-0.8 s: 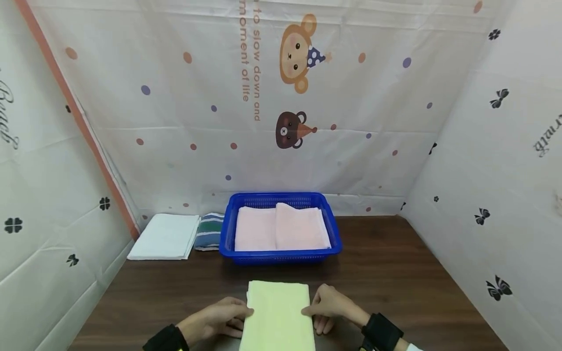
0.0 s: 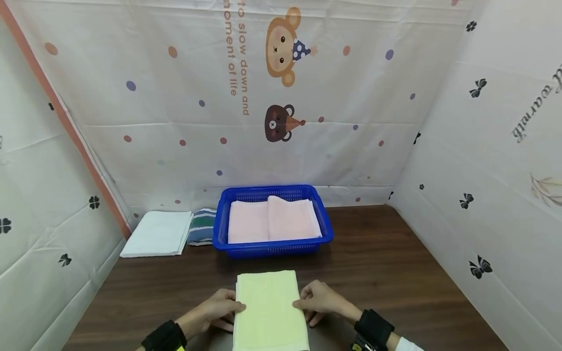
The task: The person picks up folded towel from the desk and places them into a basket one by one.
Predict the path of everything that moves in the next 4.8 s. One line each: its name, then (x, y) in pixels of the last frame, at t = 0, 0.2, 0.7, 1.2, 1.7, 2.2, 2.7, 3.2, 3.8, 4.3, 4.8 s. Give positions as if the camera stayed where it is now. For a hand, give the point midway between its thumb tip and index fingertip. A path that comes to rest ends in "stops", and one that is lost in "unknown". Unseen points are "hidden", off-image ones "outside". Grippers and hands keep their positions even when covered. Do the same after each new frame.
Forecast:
folded yellow towel: (270, 312) (270, 312) (260, 290) (255, 207) (252, 210) (253, 216) stops
blue and green striped towel: (202, 226) (202, 226) (202, 226) (202, 226) (202, 226) (202, 226) (202, 226) (202, 226) (206, 235) (200, 287) (241, 310)
left hand: (246, 312) (247, 308) (237, 276) (230, 201) (234, 208) (237, 216) (214, 207) (190, 222) (200, 243) (185, 285) (222, 300)
right hand: (298, 312) (295, 307) (289, 279) (280, 202) (274, 208) (273, 215) (285, 209) (333, 210) (336, 249) (334, 266) (315, 302)

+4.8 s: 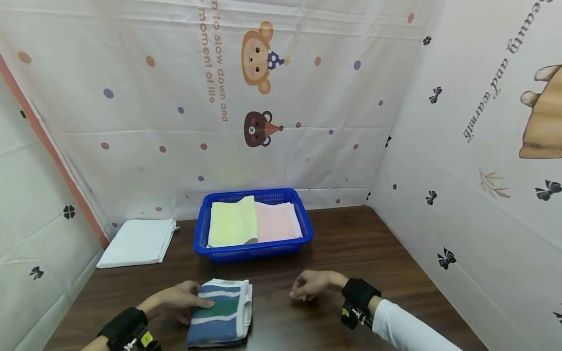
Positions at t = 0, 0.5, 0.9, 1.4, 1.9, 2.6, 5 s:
blue and green striped towel: (221, 311) (253, 301) (254, 300) (260, 253) (264, 194) (271, 210) (274, 218)
folded white towel: (140, 242) (140, 242) (140, 242) (140, 242) (140, 242) (140, 242) (147, 255)
left hand: (204, 305) (240, 314) (247, 313) (254, 260) (257, 196) (263, 215) (145, 273)
right hand: (295, 299) (268, 305) (269, 305) (277, 252) (282, 184) (285, 207) (306, 223)

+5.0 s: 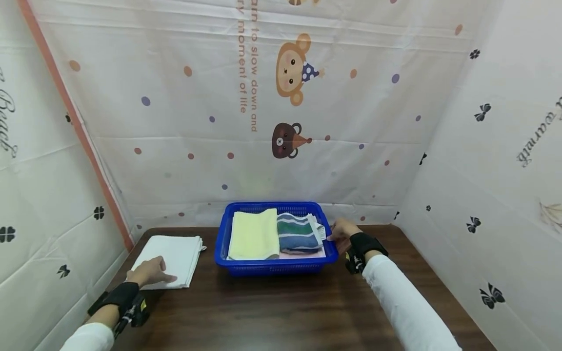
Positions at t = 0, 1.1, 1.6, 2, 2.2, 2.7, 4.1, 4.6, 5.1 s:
folded white towel: (169, 260) (166, 296) (196, 307) (224, 317) (234, 321) (268, 321) (261, 321) (262, 314) (254, 234)
left hand: (166, 279) (161, 294) unknown
right hand: (331, 240) (332, 242) (339, 252) (325, 298) (311, 314) (298, 334) (291, 321) (291, 312) (286, 224)

